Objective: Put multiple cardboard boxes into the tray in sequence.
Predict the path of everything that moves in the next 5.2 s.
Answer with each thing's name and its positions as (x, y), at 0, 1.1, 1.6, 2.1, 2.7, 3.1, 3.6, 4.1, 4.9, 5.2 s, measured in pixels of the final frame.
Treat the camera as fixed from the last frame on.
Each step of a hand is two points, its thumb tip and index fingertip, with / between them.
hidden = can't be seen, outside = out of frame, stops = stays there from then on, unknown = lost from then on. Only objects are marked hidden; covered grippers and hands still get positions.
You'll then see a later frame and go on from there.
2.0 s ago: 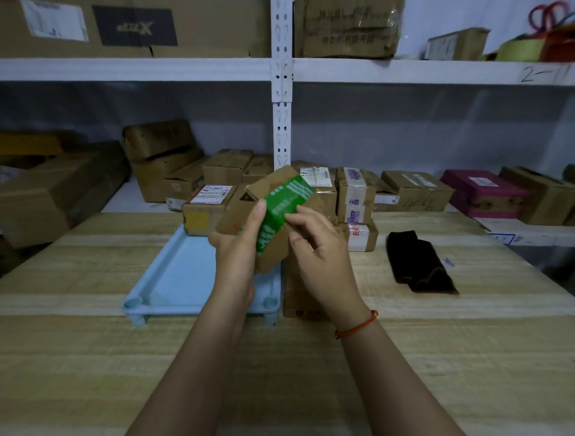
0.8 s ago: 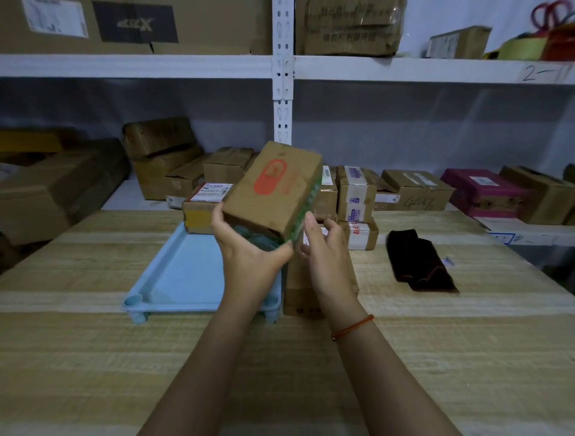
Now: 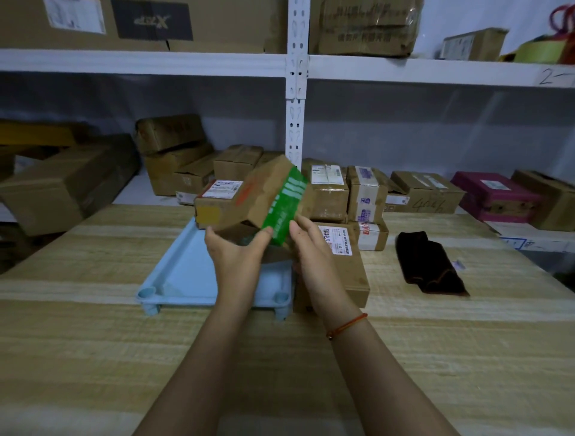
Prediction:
cardboard box with green tape: (268, 203) (197, 233) (203, 230) stops
flat cardboard box with white barcode label: (340, 263) (340, 263) (340, 263) (340, 263) (329, 263) (329, 248) (324, 235) (323, 234) (315, 206) (328, 202)
left hand: (276, 224)/(214, 213) (174, 229)/(158, 238) (177, 236)/(166, 237) (248, 220)/(238, 209) (308, 243)/(302, 245) (304, 239)/(298, 236) (298, 227)/(296, 231) (307, 228)/(287, 225) (331, 221)/(299, 219) (335, 207)/(322, 215)
right hand: (284, 221)/(286, 213) (207, 235)/(212, 228) (214, 240)/(221, 236) (280, 225)/(282, 220) (356, 264)/(357, 271) (355, 254)/(353, 253) (352, 251)/(347, 241) (347, 246)/(359, 230) (312, 255)/(334, 240) (323, 245)/(350, 226)

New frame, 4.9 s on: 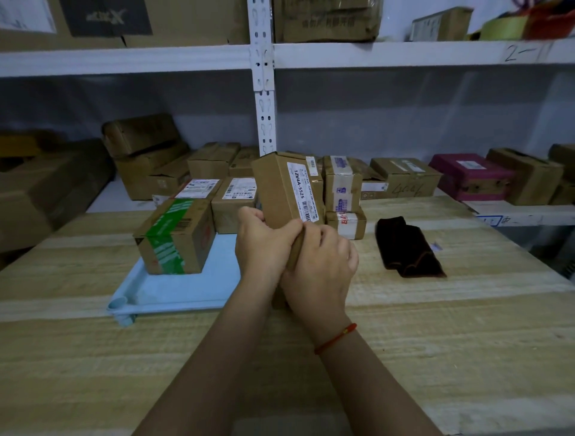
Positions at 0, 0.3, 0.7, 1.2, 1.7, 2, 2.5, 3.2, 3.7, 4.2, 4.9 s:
flat cardboard box with white barcode label: (286, 200) (298, 195) (309, 206) (300, 215) (301, 212) (300, 213) (295, 221) (295, 214) (293, 224) (306, 194) (294, 213)
left hand: (300, 214)/(267, 215) (301, 199)/(289, 208) (266, 218)/(259, 215) (266, 215)/(272, 218) (253, 200)/(262, 198) (254, 199)/(261, 199) (254, 205)/(263, 200) (270, 225)/(277, 202) (299, 223)/(281, 214) (296, 239)/(279, 217) (265, 252)/(265, 221)
right hand: (283, 250)/(305, 233) (294, 239)/(320, 217) (322, 226)/(340, 216) (328, 226)/(322, 221) (348, 203)/(327, 206) (345, 201)/(324, 205) (331, 229)/(323, 235) (322, 255)/(309, 236) (317, 239)/(313, 229) (324, 192)/(313, 190) (302, 207)/(324, 204)

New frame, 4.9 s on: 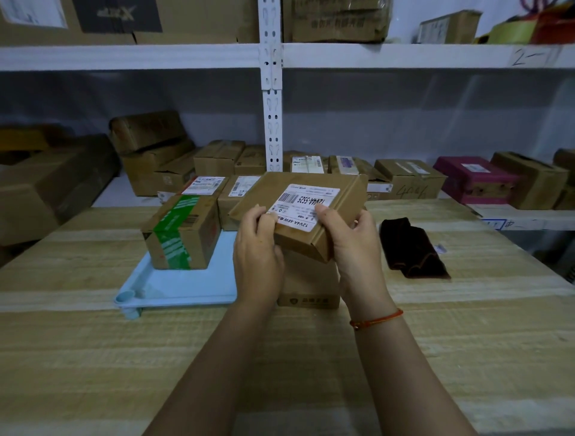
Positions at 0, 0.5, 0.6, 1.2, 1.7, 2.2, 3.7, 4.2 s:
flat cardboard box with white barcode label: (301, 211) (302, 207) (306, 207) (297, 204) (297, 207) (301, 200) (276, 207) (257, 202)
left hand: (272, 249)/(273, 218) (268, 233)/(245, 188) (270, 224)/(237, 197) (282, 219)/(276, 206) (267, 208)/(266, 200) (273, 215)/(274, 206) (245, 235)/(256, 230) (222, 213)/(235, 209)
right hand: (312, 205)/(333, 203) (329, 224)/(340, 219) (331, 226)/(341, 221) (338, 221)/(340, 222) (332, 226)/(329, 214) (332, 223)/(336, 213) (307, 220)/(306, 206) (289, 213)/(289, 211)

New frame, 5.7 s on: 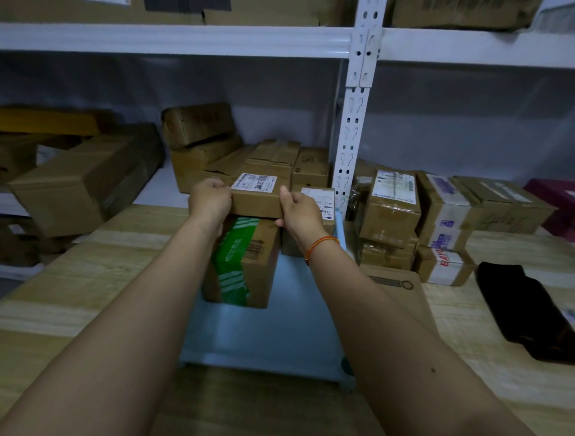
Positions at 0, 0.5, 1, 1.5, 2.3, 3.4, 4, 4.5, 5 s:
flat cardboard box with white barcode label: (261, 185) (261, 185) (273, 197) stops
flat stained cardboard box with printed logo: (402, 297) (402, 297) (402, 297) (402, 297) (419, 327) (419, 277) (456, 289) (455, 294) (423, 270)
left hand: (226, 187)/(230, 183) (228, 182)/(224, 177) (256, 179)/(249, 174) (378, 273)/(387, 273) (414, 300)/(411, 298) (404, 290)/(381, 268) (396, 284)/(419, 284) (402, 301)/(421, 286) (397, 296)/(386, 266)
right hand: (282, 184)/(276, 202) (282, 192)/(279, 197) (331, 213)/(321, 224) (410, 273)/(396, 281) (446, 325)/(446, 326) (421, 316)/(456, 277) (494, 316)/(443, 293) (509, 319)/(444, 299) (460, 314)/(449, 296)

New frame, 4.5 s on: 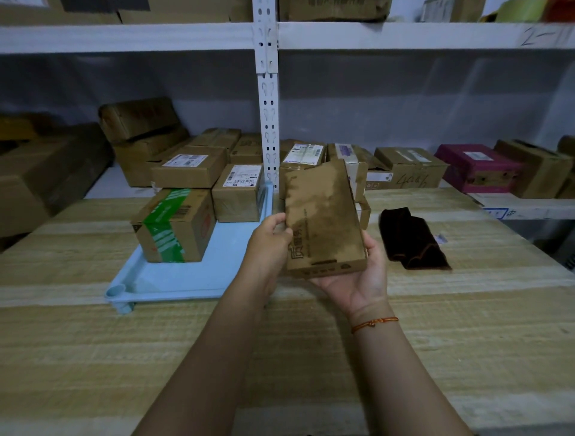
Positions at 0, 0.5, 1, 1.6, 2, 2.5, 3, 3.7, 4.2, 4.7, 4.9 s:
flat stained cardboard box with printed logo: (323, 218) (305, 207) (301, 222) (311, 229) (302, 222) (301, 205) (332, 206) (323, 209) (315, 219) (321, 217) (315, 221)
left hand: (288, 229)/(299, 216) (284, 226)/(274, 205) (278, 208)/(266, 208) (272, 202)/(276, 214) (281, 205)/(269, 207) (304, 225)/(255, 199) (323, 240)/(315, 231) (297, 234)/(293, 207) (291, 226)/(286, 186) (288, 218)/(286, 181) (278, 203)/(285, 183)
right hand: (355, 229)/(317, 224) (334, 235)/(330, 226) (337, 228)/(328, 218) (354, 215)/(335, 215) (349, 221)/(330, 223) (302, 216)/(301, 224) (308, 217)/(322, 219) (322, 232)/(333, 220) (328, 243)/(338, 212) (333, 236)/(342, 206) (331, 232)/(341, 205)

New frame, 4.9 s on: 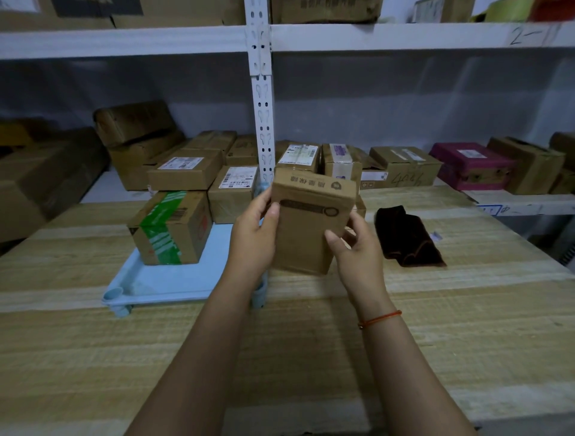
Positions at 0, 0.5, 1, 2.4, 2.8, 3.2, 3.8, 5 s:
flat stained cardboard box with printed logo: (310, 220) (313, 235) (302, 227) (281, 196) (285, 203) (276, 198) (238, 163) (232, 166)
left hand: (273, 204)/(280, 183) (281, 224)/(279, 200) (270, 221)/(271, 212) (275, 211)/(270, 215) (255, 225)/(269, 222) (246, 231)/(263, 225) (217, 187)/(213, 176) (227, 189)/(215, 177)
right hand: (326, 231)/(336, 204) (340, 224)/(338, 209) (337, 228)/(337, 224) (293, 235)/(281, 221) (294, 222)/(309, 212) (275, 223)/(288, 211) (266, 173)/(263, 171) (260, 174)/(259, 186)

